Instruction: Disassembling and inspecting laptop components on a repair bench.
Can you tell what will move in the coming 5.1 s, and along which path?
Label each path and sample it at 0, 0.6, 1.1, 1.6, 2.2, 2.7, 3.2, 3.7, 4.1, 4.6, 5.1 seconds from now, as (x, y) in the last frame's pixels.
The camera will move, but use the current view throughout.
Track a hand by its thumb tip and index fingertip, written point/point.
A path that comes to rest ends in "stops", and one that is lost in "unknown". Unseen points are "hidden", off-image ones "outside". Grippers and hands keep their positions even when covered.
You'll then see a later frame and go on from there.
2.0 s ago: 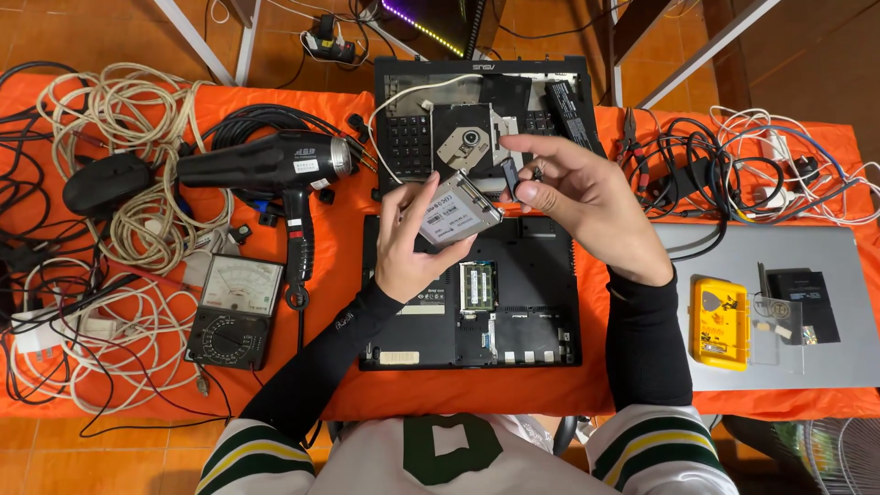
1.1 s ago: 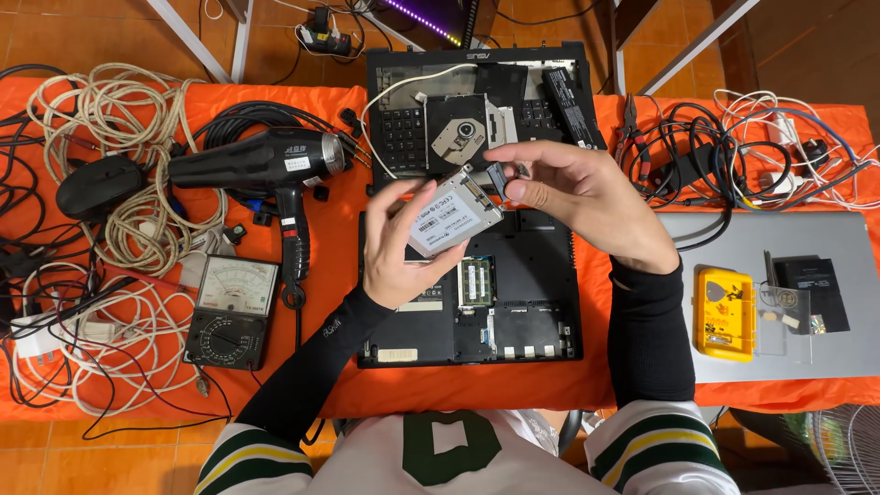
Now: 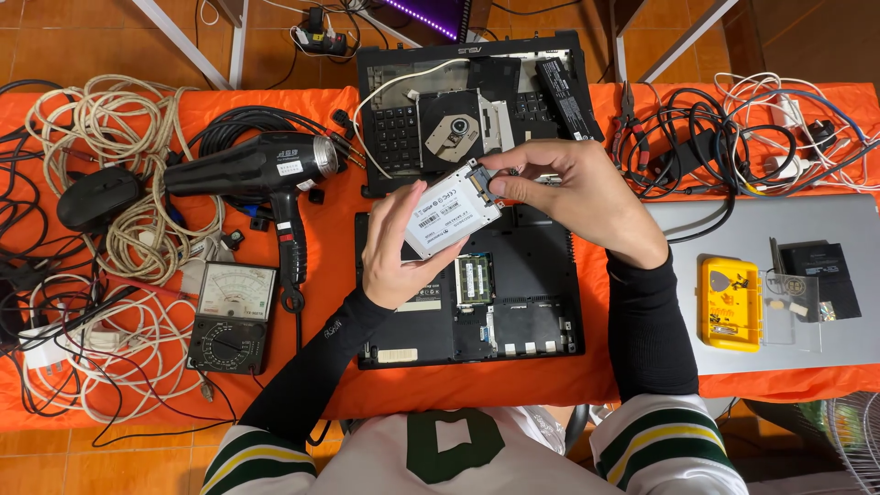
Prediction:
silver SSD in metal caddy: (450, 212) (447, 214) (447, 216) (444, 213) (447, 207) (423, 208) (479, 228) (487, 238) (494, 238) (499, 233) (492, 241)
left hand: (457, 238)/(417, 185) (455, 237)/(421, 189) (455, 239)/(423, 193) (455, 239)/(418, 187) (447, 251)/(425, 176) (430, 239)/(388, 173) (432, 209)/(446, 207) (443, 218)/(449, 218) (443, 217)/(452, 197) (447, 223)/(445, 218) (434, 221)/(437, 222)
right hand: (496, 187)/(485, 161) (494, 190)/(484, 172) (492, 192)/(483, 175) (493, 198)/(482, 167) (478, 222)/(464, 145) (423, 277)/(435, 153) (483, 265)/(497, 188) (482, 272)/(505, 205) (490, 270)/(512, 202) (493, 267)/(519, 197) (489, 273)/(511, 205)

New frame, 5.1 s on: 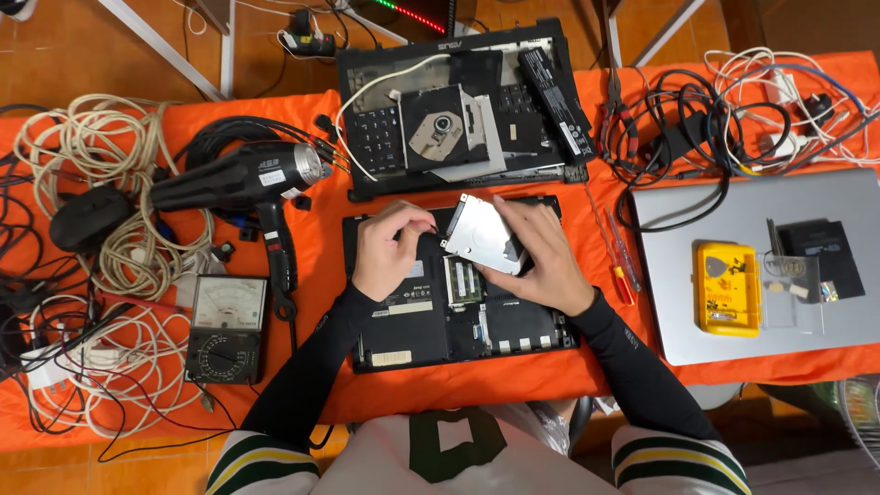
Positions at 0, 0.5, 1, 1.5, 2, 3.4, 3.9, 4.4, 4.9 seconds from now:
silver SSD in metal caddy: (483, 235) (494, 249) (532, 287) (505, 261) (404, 258) (174, 246) (120, 232) (270, 207) (280, 213)
black hair dryer: (247, 179) (247, 179) (247, 179) (247, 179) (247, 179) (285, 184) (356, 157) (476, 195) (477, 207)
left hand: (424, 219)/(427, 220) (439, 243)/(439, 236) (468, 276)/(482, 236) (477, 276)/(442, 212) (362, 232)/(384, 196) (115, 265)/(119, 219) (52, 266)/(31, 222) (209, 204)/(221, 159) (226, 209)/(242, 152)
right hand: (483, 268)/(498, 198) (490, 285)/(501, 205) (533, 322)/(542, 252) (493, 294)/(525, 225) (392, 305)/(429, 218) (287, 227)/(300, 223) (358, 221)/(366, 204) (461, 247)/(465, 239) (473, 254)/(463, 242)

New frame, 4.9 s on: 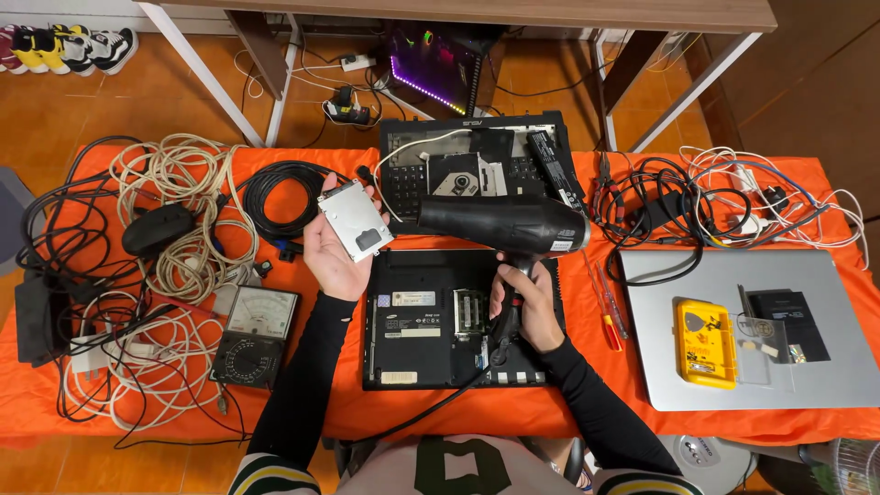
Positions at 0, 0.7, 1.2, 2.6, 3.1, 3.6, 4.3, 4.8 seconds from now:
silver SSD in metal caddy: (355, 221) (357, 205) (363, 204) (378, 205) (371, 186) (376, 205) (362, 211) (352, 213)
black hair dryer: (514, 226) (523, 215) (520, 216) (517, 216) (507, 209) (501, 211) (497, 231) (489, 231)
left hand: (317, 212)/(334, 173) (332, 196)/(334, 175) (345, 198)/(332, 178) (359, 202)/(348, 179) (361, 187)/(355, 178) (357, 206)/(358, 186) (340, 211)/(337, 192) (327, 215)/(322, 192)
right hand: (506, 267)/(497, 258) (507, 260)/(506, 252) (506, 261)/(501, 249) (504, 260)/(500, 247) (500, 260)/(499, 256) (497, 263)/(493, 249) (487, 278)/(483, 266) (481, 279)/(476, 266)

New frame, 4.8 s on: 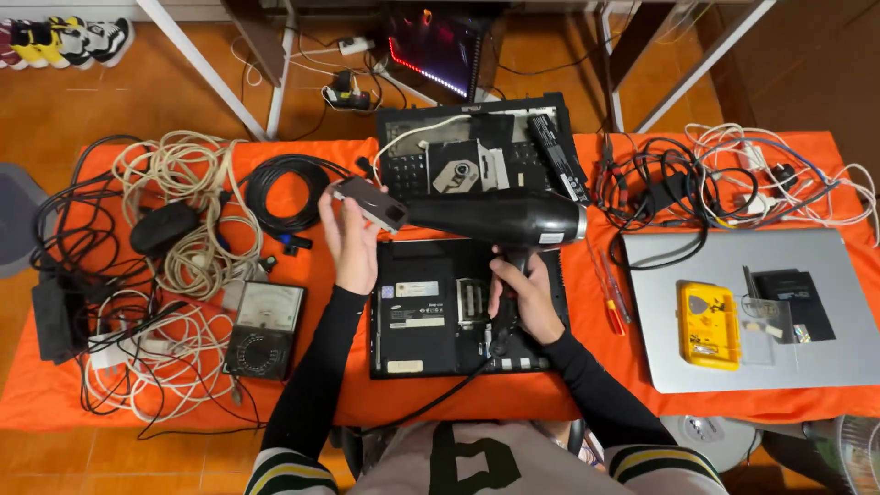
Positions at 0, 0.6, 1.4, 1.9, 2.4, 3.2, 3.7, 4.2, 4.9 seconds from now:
silver SSD in metal caddy: (370, 203) (374, 206) (372, 201) (379, 207) (368, 211) (468, 245) (479, 232) (469, 238) (466, 239)
black hair dryer: (506, 217) (510, 224) (507, 222) (509, 221) (502, 222) (508, 208) (524, 195) (512, 200) (510, 203)
left hand: (346, 206)/(341, 183) (364, 208)/(343, 187) (386, 209)/(351, 189) (378, 205)/(360, 178) (335, 199)/(367, 178) (434, 218)/(437, 198) (503, 487)/(551, 403) outside outside
right hand: (499, 265)/(494, 252) (502, 268)/(497, 255) (499, 266)/(495, 254) (498, 268)/(492, 256) (493, 271)/(486, 260) (495, 255)/(476, 236) (506, 245)/(487, 221) (494, 249)/(477, 225) (491, 250)/(475, 224)

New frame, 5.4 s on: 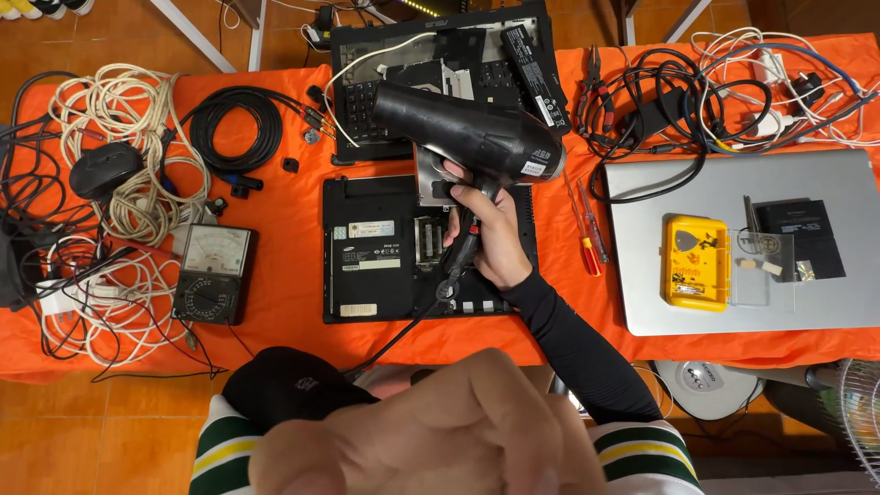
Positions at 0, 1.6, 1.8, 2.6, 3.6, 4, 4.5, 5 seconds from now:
silver SSD in metal caddy: (433, 179) (437, 179) (455, 167) (455, 168) (447, 205) (420, 229) (355, 197) (329, 160)
black hair dryer: (481, 135) (484, 136) (505, 128) (503, 126) (498, 162) (465, 184) (421, 172) (508, 171)
right hand: (459, 189)/(443, 162) (462, 191)/(446, 165) (478, 182)/(465, 156) (481, 183)/(468, 155) (476, 219)/(466, 191) (450, 235)/(448, 223) (410, 231)/(410, 228) (487, 219)/(488, 215)

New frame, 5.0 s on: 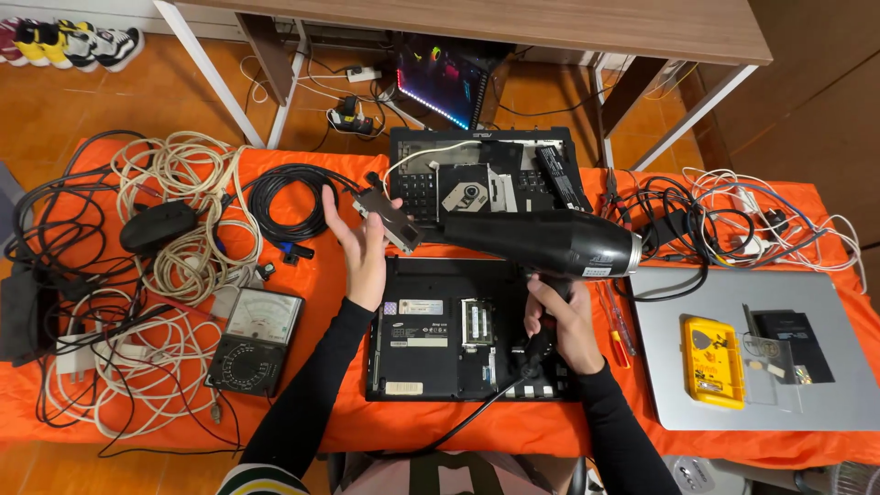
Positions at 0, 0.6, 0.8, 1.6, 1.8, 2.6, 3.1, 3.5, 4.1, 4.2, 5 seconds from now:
silver SSD in metal caddy: (388, 220) (387, 219) (389, 214) (413, 240) (414, 239) (416, 233) (418, 234) (420, 237) (431, 247) (434, 250) (432, 256)
black hair dryer: (553, 243) (539, 244) (528, 251) (539, 249) stops
left hand: (369, 215)/(346, 186) (369, 212)/(364, 183) (377, 214)/(363, 184) (416, 231)/(399, 194) (411, 228)/(400, 195) (409, 226)/(396, 195) (418, 232)/(400, 195) (422, 233)/(404, 196) (436, 244)/(419, 202) (439, 246)/(423, 204) (435, 244)/(430, 208)
right hand: (533, 283)/(531, 280) (530, 292)/(522, 281) (521, 299)/(512, 289) (526, 295)/(516, 286) (528, 294)/(520, 285) stops

